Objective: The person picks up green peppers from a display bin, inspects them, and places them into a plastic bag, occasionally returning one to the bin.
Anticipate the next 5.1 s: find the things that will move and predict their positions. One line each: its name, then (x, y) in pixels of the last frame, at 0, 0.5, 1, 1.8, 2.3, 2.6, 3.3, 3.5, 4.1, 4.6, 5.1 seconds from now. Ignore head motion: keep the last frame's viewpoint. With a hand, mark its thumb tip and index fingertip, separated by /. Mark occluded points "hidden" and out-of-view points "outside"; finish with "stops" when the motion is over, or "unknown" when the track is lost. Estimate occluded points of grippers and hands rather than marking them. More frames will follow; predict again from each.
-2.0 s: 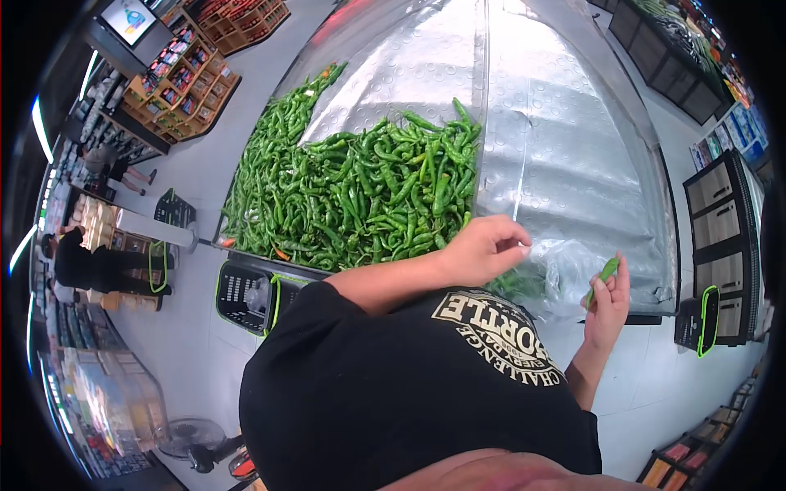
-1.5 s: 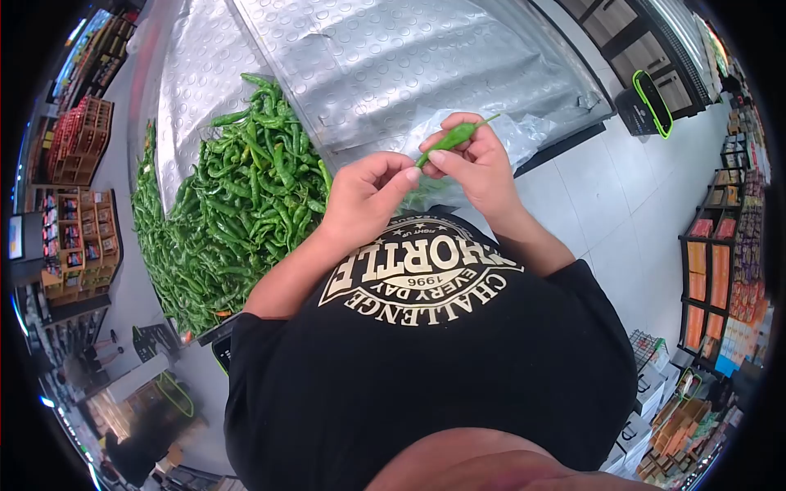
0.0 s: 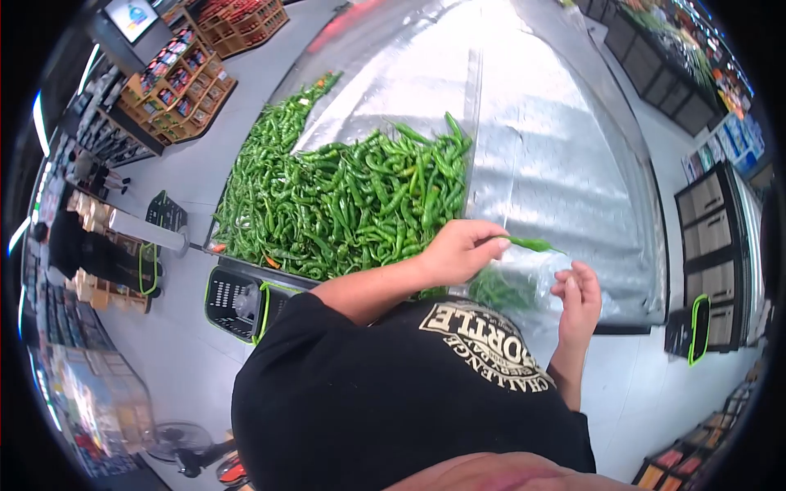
green pepper: (527, 243) (360, 170) (371, 165) hidden hidden hidden hidden hidden hidden hidden hidden
long curved green pepper: hidden hidden hidden (560, 280) (584, 292) (568, 286) (558, 286) (560, 298) (533, 310) stops
clear plastic bag: (523, 280) (523, 280) (518, 294) (585, 295) stops
left hand: (503, 248)/(507, 246) (369, 165)/(364, 159) (373, 173)/(364, 162) (469, 236)/(471, 215) (515, 284)/(524, 270) (539, 300)/(540, 300) (537, 304)/(529, 308) (539, 285)/(533, 283) (521, 296)/(524, 291) (516, 302)/(516, 295) (520, 283)/(516, 285)
right hand: (570, 279)/(570, 267) (546, 297)/(545, 292) (513, 305)/(520, 295) (557, 289)/(564, 276) (587, 289)/(588, 273) (575, 286)/(571, 276) (575, 290)/(564, 278) (575, 292)/(564, 284) (539, 302)/(543, 296) (531, 307)/(536, 299) (542, 308)/(540, 298)

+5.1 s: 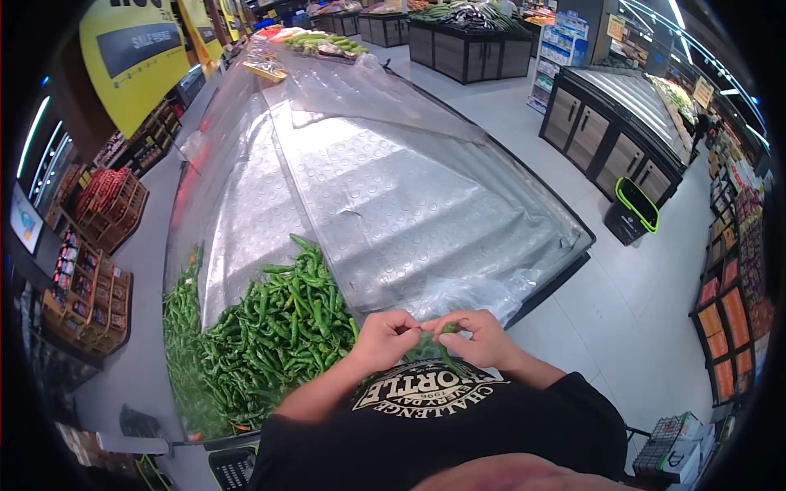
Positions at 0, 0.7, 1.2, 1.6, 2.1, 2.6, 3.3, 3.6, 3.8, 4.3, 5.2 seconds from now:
long curved green pepper: (443, 342) (437, 340) (438, 348) (441, 344) (443, 346) (442, 337) (433, 319) (433, 320) (432, 321) (430, 322) (430, 302)
left hand: (416, 330)/(416, 334) (420, 339)/(424, 332) (419, 341)/(420, 337) (418, 332)/(418, 325) (419, 337)/(424, 330) (418, 330)/(415, 336) (411, 333)/(408, 303) (415, 334)/(412, 307) (416, 335)/(415, 311) (408, 318)/(420, 326) (416, 326)/(422, 324)
right hand: (441, 339)/(435, 332) (434, 338)/(435, 332) (433, 344)/(432, 337) (436, 335)/(430, 328) (435, 338)/(430, 333) (441, 331)/(437, 321) (446, 318)/(439, 306) (445, 319)/(437, 307) (445, 319)/(438, 307) (444, 321)/(436, 308) (456, 294)/(445, 301)

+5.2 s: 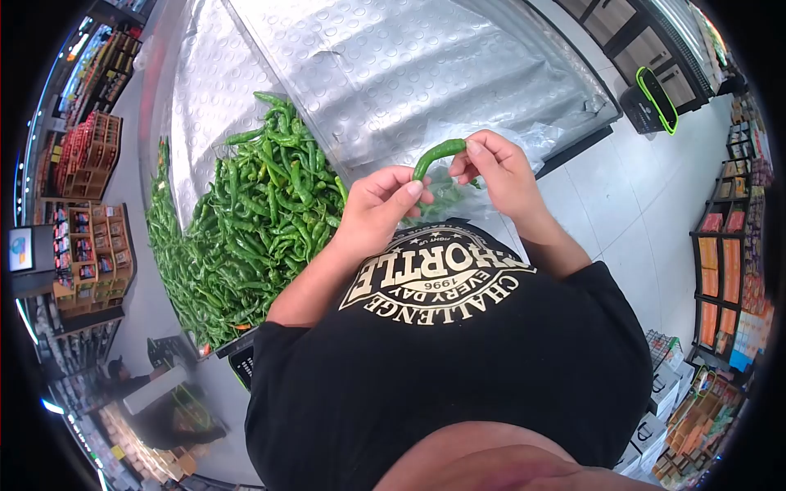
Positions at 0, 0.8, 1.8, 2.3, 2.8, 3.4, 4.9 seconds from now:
long curved green pepper: (435, 152) (437, 141) (426, 162) (426, 174) (347, 208) hidden hidden
left hand: (417, 185)/(426, 182) (397, 170)/(411, 185) (403, 172)/(422, 190) (407, 184)/(432, 191) (337, 218)/(357, 215) (201, 228)/(199, 227) (233, 216)/(228, 209)
right hand: (471, 144)/(456, 152) (485, 136)/(472, 153) (471, 148)/(464, 164) (454, 146)/(453, 162) (445, 152)/(438, 154) (464, 172)/(465, 172) (433, 217)/(433, 186)

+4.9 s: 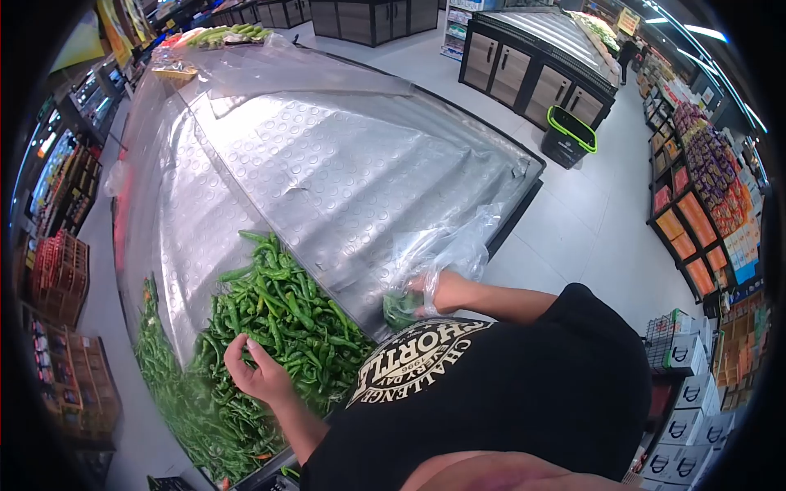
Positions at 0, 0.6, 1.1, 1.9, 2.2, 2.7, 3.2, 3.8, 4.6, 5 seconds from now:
hooked light green pepper: hidden hidden (431, 263) (402, 282) (388, 285) (387, 294) (396, 295) (336, 281) hidden hidden
slender green pepper: hidden hidden hidden hidden hidden hidden hidden (427, 299) (381, 317) (380, 315)
clear plastic bag: (437, 268) (429, 270) (418, 271) stops
left hand: (248, 344)/(242, 338) (284, 330)/(282, 326) (314, 323)/(313, 317) (396, 302)/(400, 308) (377, 298)/(376, 295) (372, 302)/(373, 291) (386, 313)/(381, 296) (333, 299)/(326, 291) (374, 314)/(370, 303) (371, 321)/(371, 307)
right hand: (419, 314)/(411, 289) (411, 312)/(407, 301) (426, 276)/(426, 267) (396, 288)/(384, 285) (397, 293)/(384, 281) (399, 301)/(392, 288) (404, 292)/(392, 284) (407, 283)/(407, 281) (389, 313)/(374, 308) (391, 317)/(379, 312)

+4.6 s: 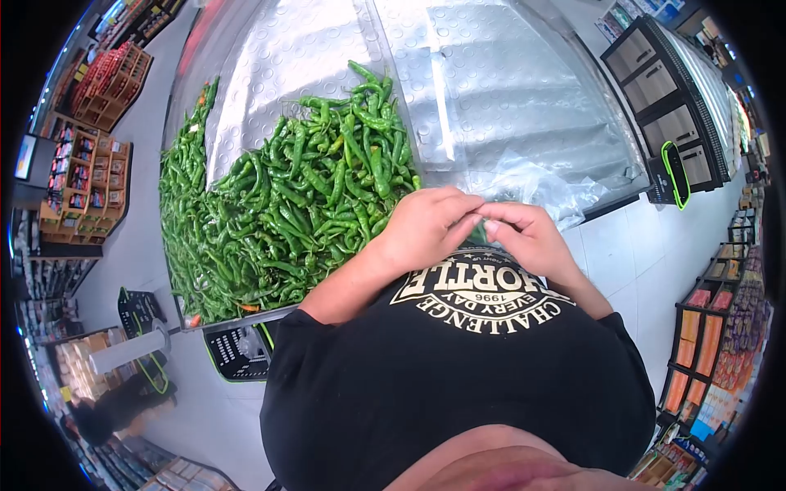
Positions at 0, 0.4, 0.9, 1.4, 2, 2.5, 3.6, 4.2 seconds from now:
slender green pepper: (480, 226) (477, 223) (477, 233) (478, 227) (476, 230) (481, 227) (509, 228) (525, 194)
left hand: (475, 219)/(478, 204) (465, 223)/(475, 209) (466, 232)/(471, 228) (465, 215)/(466, 212) (468, 221)/(473, 217) (469, 219)/(475, 212) (500, 233)/(501, 246) (497, 215)/(488, 220)
right hand: (491, 227)/(476, 212) (488, 232)/(476, 219) (487, 244)/(477, 237) (485, 241)/(472, 219) (486, 242)/(473, 230) (497, 231)/(484, 212) (529, 180)/(508, 166) (541, 197)/(531, 177)

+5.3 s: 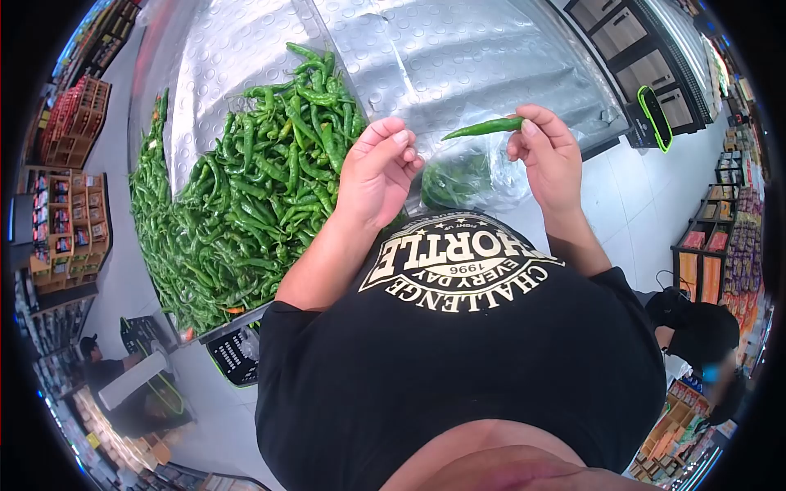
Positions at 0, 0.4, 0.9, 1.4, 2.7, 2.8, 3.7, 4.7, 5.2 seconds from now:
slender green pepper: (486, 126) (479, 132) (469, 145) (474, 164) hidden hidden hidden hidden hidden
clear plastic bag: (481, 172) (481, 172) (481, 172) (481, 172) (490, 159) (489, 159) (496, 157) (496, 158) (493, 169)
left hand: (401, 136)/(396, 126) (402, 144)/(390, 135) (410, 139)/(422, 149) (451, 180)/(458, 181) (324, 102)/(321, 90) (339, 109)/(341, 98) (446, 178)/(448, 168) (442, 168)/(433, 167) (448, 171)/(456, 155)
right hand: (528, 125)/(516, 109) (522, 132)/(511, 116) (511, 138)/(500, 127) (497, 147)/(486, 132) (462, 198)/(460, 170) (458, 198)/(457, 169) (455, 187)/(456, 167) (485, 180)/(479, 162) (501, 151)/(492, 129)

